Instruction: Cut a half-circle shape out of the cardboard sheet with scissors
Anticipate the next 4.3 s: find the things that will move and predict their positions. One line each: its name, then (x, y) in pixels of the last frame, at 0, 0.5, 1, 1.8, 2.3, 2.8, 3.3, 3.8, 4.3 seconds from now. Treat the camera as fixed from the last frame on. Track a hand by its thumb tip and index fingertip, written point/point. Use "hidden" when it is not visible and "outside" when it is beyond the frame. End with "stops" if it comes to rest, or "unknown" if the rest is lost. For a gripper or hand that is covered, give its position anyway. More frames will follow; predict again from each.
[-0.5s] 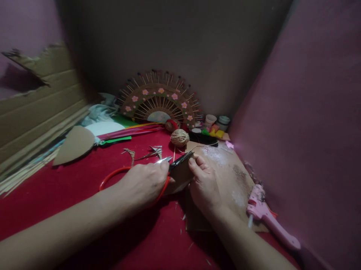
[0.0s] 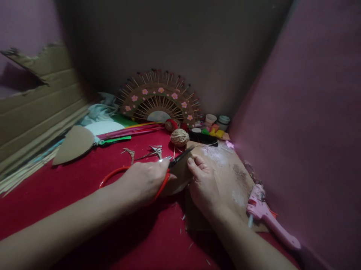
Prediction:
red and yellow handled scissors: (168, 168) (157, 164) (158, 167) (162, 170) (162, 170) (163, 171) (160, 167) (150, 166) (157, 174)
left hand: (169, 173)/(163, 169) (165, 175)/(161, 169) (160, 176)/(156, 172) (151, 177)/(155, 176) (154, 178)/(155, 177) (158, 180)/(157, 175) (161, 172)/(156, 169) (164, 181)/(162, 173) (165, 182)/(168, 171)
right hand: (189, 158)/(185, 158) (192, 156)/(193, 154) (192, 155)/(192, 152) (189, 158)/(190, 154) (188, 158)/(189, 155) (188, 158)/(189, 156) (188, 158)/(189, 154) (193, 157)/(195, 155) (185, 162)/(189, 159)

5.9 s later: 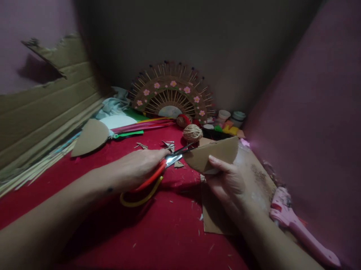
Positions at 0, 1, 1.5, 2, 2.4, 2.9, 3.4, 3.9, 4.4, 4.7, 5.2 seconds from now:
red and yellow handled scissors: (161, 167) (167, 166) (160, 162) (161, 167) (164, 167) (165, 167) (165, 166) (167, 165) (172, 166) stops
half-circle cardboard piece: (212, 154) (210, 155) (210, 155) (210, 155) (210, 155) (210, 155) (209, 156) (206, 158) (203, 159) (200, 161) (199, 160)
left hand: (166, 164)/(167, 165) (161, 165)/(164, 169) (170, 166)/(170, 158) (162, 165)/(164, 167) (160, 164)/(163, 167) (158, 165)/(164, 164) (162, 166)/(164, 168) (169, 169)/(169, 167) (169, 172)/(171, 165) (166, 173)/(168, 171) (166, 173)/(165, 173)
right hand: (209, 157)/(214, 143) (208, 157)/(213, 143) (209, 157)/(214, 144) (208, 157)/(213, 143) (208, 157)/(212, 143) (208, 157)/(213, 142) (207, 158)/(212, 143) (204, 160)/(206, 146) (197, 163)/(200, 147) (195, 165)/(198, 148) (193, 167)/(196, 148)

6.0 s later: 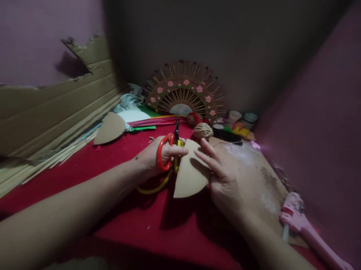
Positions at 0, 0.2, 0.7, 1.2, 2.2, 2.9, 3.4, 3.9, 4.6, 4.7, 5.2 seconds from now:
red and yellow handled scissors: (170, 150) (171, 149) (178, 152) (183, 160) (183, 161) (185, 162) stops
half-circle cardboard piece: (192, 171) (192, 167) (221, 151) (232, 146) (229, 148) (223, 150) (220, 152) (219, 152) stops
left hand: (195, 152)/(188, 149) (192, 153)/(188, 148) (189, 154)/(186, 151) (185, 165)/(188, 157) (173, 168)/(180, 159) (174, 171)/(181, 163) (175, 171)/(180, 164) (176, 172)/(182, 164) (177, 174)/(183, 160) (179, 173)/(185, 160) (173, 171)/(182, 162)
right hand: (203, 167)/(199, 152) (205, 160)/(199, 151) (213, 157)/(213, 145) (221, 148)/(225, 140) (218, 151)/(220, 144) (212, 154)/(212, 147) (209, 156)/(209, 148) (206, 158)/(206, 149) (205, 159)/(207, 151) (205, 160)/(205, 153) (202, 160)/(200, 155)

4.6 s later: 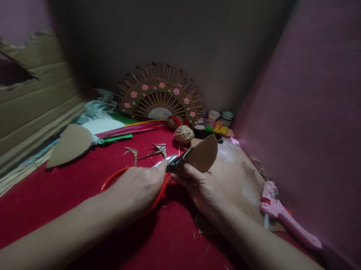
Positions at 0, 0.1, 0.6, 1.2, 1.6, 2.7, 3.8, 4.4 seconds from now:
half-circle cardboard piece: (199, 156) (199, 157) (197, 158) (195, 159) (195, 159) (186, 169) (184, 174) (185, 173)
right hand: (185, 165)/(187, 156) (185, 166)/(185, 159) (182, 168)/(180, 161) (180, 171)/(178, 162) (178, 171)/(176, 162) (195, 158)/(198, 153) (192, 159)/(191, 160) (191, 158)/(189, 159)

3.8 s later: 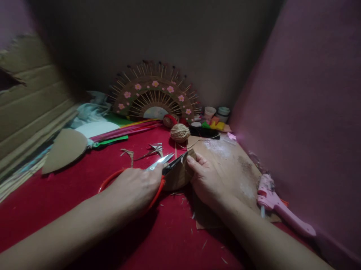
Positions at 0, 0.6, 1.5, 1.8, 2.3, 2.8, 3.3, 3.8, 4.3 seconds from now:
red and yellow handled scissors: (164, 173) (166, 169) (145, 159) (148, 162) (147, 160) (145, 160) (151, 164) (154, 167) (156, 169)
half-circle cardboard piece: (179, 173) (180, 172) (177, 165) (181, 168) (187, 160) (193, 156) (197, 154) (209, 145) (206, 146)
left hand: (151, 185)/(163, 165) (157, 184)/(165, 166) (163, 158)/(160, 150) (165, 168)/(164, 155) (168, 166)/(166, 147) (170, 166)/(164, 145) (169, 167)/(170, 152) (151, 166)/(161, 152) (155, 169)/(164, 159)
right hand: (186, 157)/(186, 158) (186, 157)/(184, 158) (195, 149)/(194, 149) (198, 147)/(198, 150) (190, 157)/(190, 150) (188, 161)/(190, 146) (190, 160)/(189, 145) (200, 153)/(202, 136) (197, 154)/(198, 136)

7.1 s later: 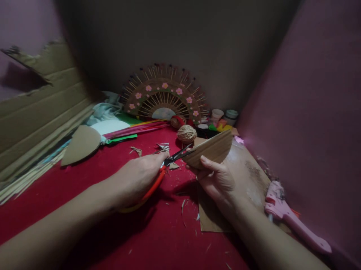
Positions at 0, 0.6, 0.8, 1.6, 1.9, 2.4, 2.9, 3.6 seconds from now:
half-circle cardboard piece: (210, 151) (209, 151) (208, 151) (205, 153) stops
right hand: (201, 158)/(204, 139) (199, 160)/(201, 141) (199, 160)/(200, 142) (196, 161)/(197, 144) (195, 161)/(197, 144) (194, 162)/(198, 145) (192, 162)/(194, 147) (192, 163)/(193, 147)

